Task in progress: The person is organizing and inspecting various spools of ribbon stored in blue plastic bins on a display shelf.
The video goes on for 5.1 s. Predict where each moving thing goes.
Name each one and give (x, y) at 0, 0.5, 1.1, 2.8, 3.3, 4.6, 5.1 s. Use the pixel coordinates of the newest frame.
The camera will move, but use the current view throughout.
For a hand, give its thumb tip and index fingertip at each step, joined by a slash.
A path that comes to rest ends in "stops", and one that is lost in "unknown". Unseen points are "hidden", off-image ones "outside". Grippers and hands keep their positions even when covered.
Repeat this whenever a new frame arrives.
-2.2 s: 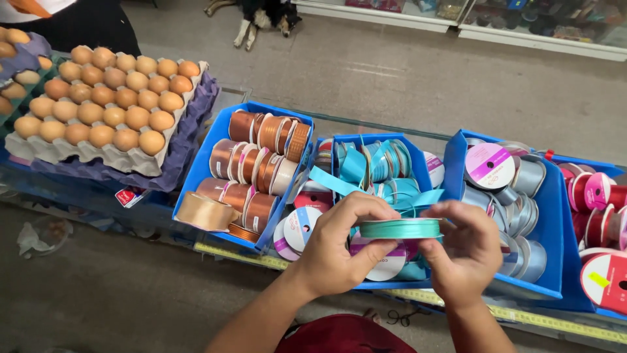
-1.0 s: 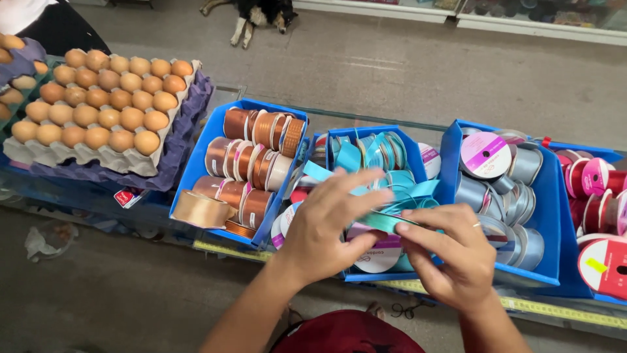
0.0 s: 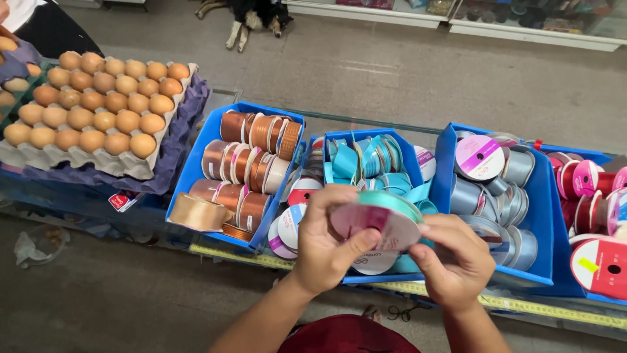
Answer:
mint green ribbon spool: (377, 222) (377, 221) (355, 209) (294, 185) (339, 183) (410, 233) (401, 203)
left hand: (375, 235)/(353, 199) (377, 233)/(378, 201) (359, 215)/(335, 192) (346, 211)/(343, 174) (370, 201)/(366, 154) (407, 239)/(431, 194) (396, 211)/(372, 176)
right hand: (413, 246)/(419, 228) (426, 227)/(428, 223) (378, 242)/(392, 200) unknown

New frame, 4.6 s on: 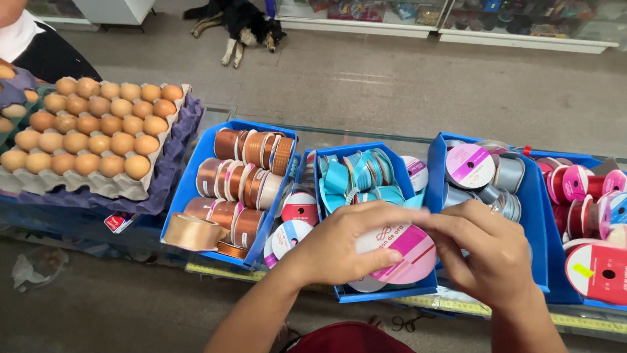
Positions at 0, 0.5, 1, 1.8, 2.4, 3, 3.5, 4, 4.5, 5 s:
mint green ribbon spool: (396, 251) (388, 220) (376, 216) (358, 219) (294, 232) (301, 241) (274, 242) stops
folded wide turquoise ribbon: (413, 248) (413, 248) (413, 248) (413, 248) (413, 248) (413, 248) (416, 243) (461, 154) (482, 153) (432, 161)
left hand: (398, 253)/(420, 207) (387, 226)/(363, 191) (379, 207)/(354, 191) (353, 207)/(340, 183) (296, 227)/(299, 212) (308, 227)/(312, 206) (373, 246)/(375, 216) (437, 179)/(445, 114) (453, 161)/(465, 128) (400, 134)/(396, 134)
right hand: (433, 226)/(424, 222) (434, 221)/(428, 218) (419, 222)/(418, 215) (399, 191)/(383, 191) (347, 288)/(345, 281) (434, 225)/(432, 203) (420, 252)/(423, 216) (483, 154)/(493, 119) (493, 147)/(480, 123) (453, 162)/(452, 132)

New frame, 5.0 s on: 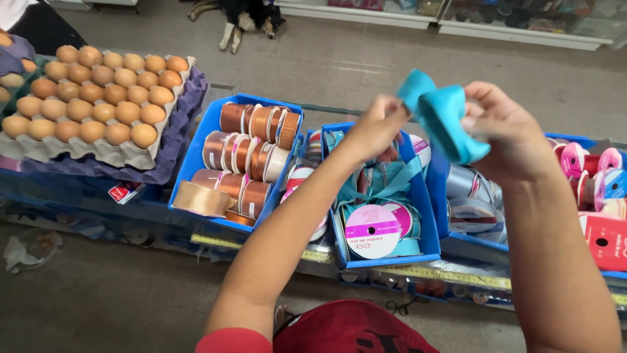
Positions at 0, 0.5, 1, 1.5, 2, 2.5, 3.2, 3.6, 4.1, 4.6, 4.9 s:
folded wide turquoise ribbon: (446, 120) (413, 147) (403, 145) (404, 138) (304, 202) (304, 201) (314, 216) stops
left hand: (412, 100)/(405, 105) (397, 108)/(419, 108) (412, 137)/(396, 104) (412, 135)/(396, 90) (303, 186)/(315, 165) (297, 187)/(315, 171) (366, 206)/(378, 186) (338, 146)/(344, 141) (345, 196)/(358, 144) (349, 198)/(359, 140) (339, 198)/(356, 148)
right hand: (463, 125)/(463, 96) (427, 147)/(427, 118) (421, 143)/(430, 117) (407, 169)/(434, 145) (379, 208)/(380, 170) (428, 191)/(428, 180) (448, 236)/(450, 238) (444, 242)/(446, 244) (450, 239)/(451, 241) (447, 241)/(448, 241) (444, 237)/(444, 237)

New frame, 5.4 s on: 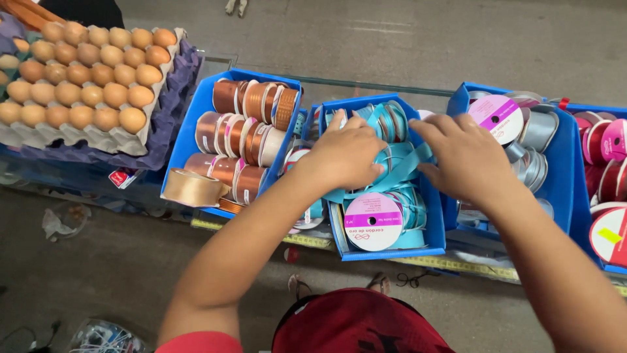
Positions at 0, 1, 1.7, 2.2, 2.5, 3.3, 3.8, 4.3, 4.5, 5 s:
loose turquoise ribbon strip: (408, 166) (455, 85) (375, 82) stops
left hand: (382, 168)/(383, 144) (381, 124)/(387, 114) (367, 130)/(358, 112) (349, 121)/(343, 105) (360, 112)/(350, 99) (398, 169)/(400, 144) (381, 200)/(383, 195) (371, 190)/(366, 165) (394, 157)/(392, 116) (417, 118)/(421, 105)
right hand: (428, 165)/(419, 129) (455, 103)/(465, 75) (383, 121)/(373, 106) (380, 109)/(380, 105) (396, 101)/(394, 96) (440, 51)/(446, 49) (492, 21)/(496, 20) outside outside outside

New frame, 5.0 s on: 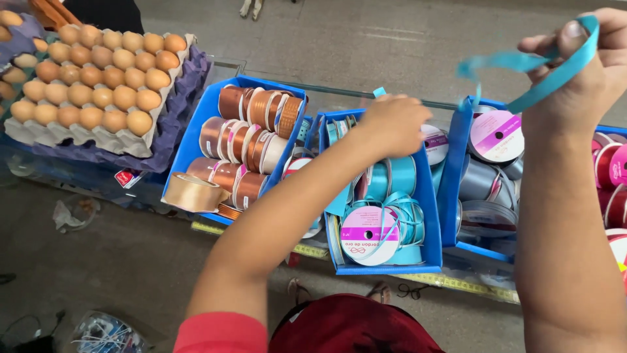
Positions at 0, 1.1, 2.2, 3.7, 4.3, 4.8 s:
turquoise satin ribbon spool: (402, 135) (384, 16) (370, 115) (400, 178) (386, 180) (393, 156)
left hand: (419, 134)/(424, 121) (382, 33)/outside (368, 139)/(360, 97) (384, 179)/(401, 176) (380, 183)/(386, 178) (387, 178)/(380, 132)
right hand: (566, 26)/(577, 26) (452, 110)/(443, 79) (408, 147)/(408, 172) (431, 189)/(434, 182) (448, 190)/(446, 199) (421, 173)/(410, 205)

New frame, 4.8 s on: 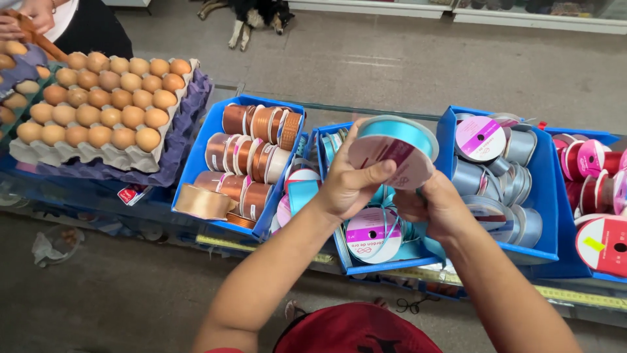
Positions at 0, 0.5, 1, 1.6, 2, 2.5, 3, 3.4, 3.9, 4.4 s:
turquoise satin ribbon spool: (394, 152) (428, 126) (421, 122) (404, 128) (410, 125) (456, 144) (460, 144) (454, 138) (412, 165) (403, 178)
left hand: (392, 169)/(382, 131) (425, 144)/(413, 74) (430, 146)/(420, 99) (396, 137)/(386, 101) (390, 115)/(412, 113) (439, 174)/(447, 167) (416, 155)/(410, 158) (400, 140)/(400, 136) (388, 182)/(400, 169) (378, 175)/(394, 124)
right hand: (421, 165)/(412, 196) (465, 127)/(399, 139) (461, 134)/(454, 155) (436, 154)/(438, 158) (423, 155)/(449, 138) (438, 196)/(462, 106) (446, 182)/(453, 135) (481, 142)/(426, 133) (422, 196)/(415, 139) (402, 178)/(396, 150)

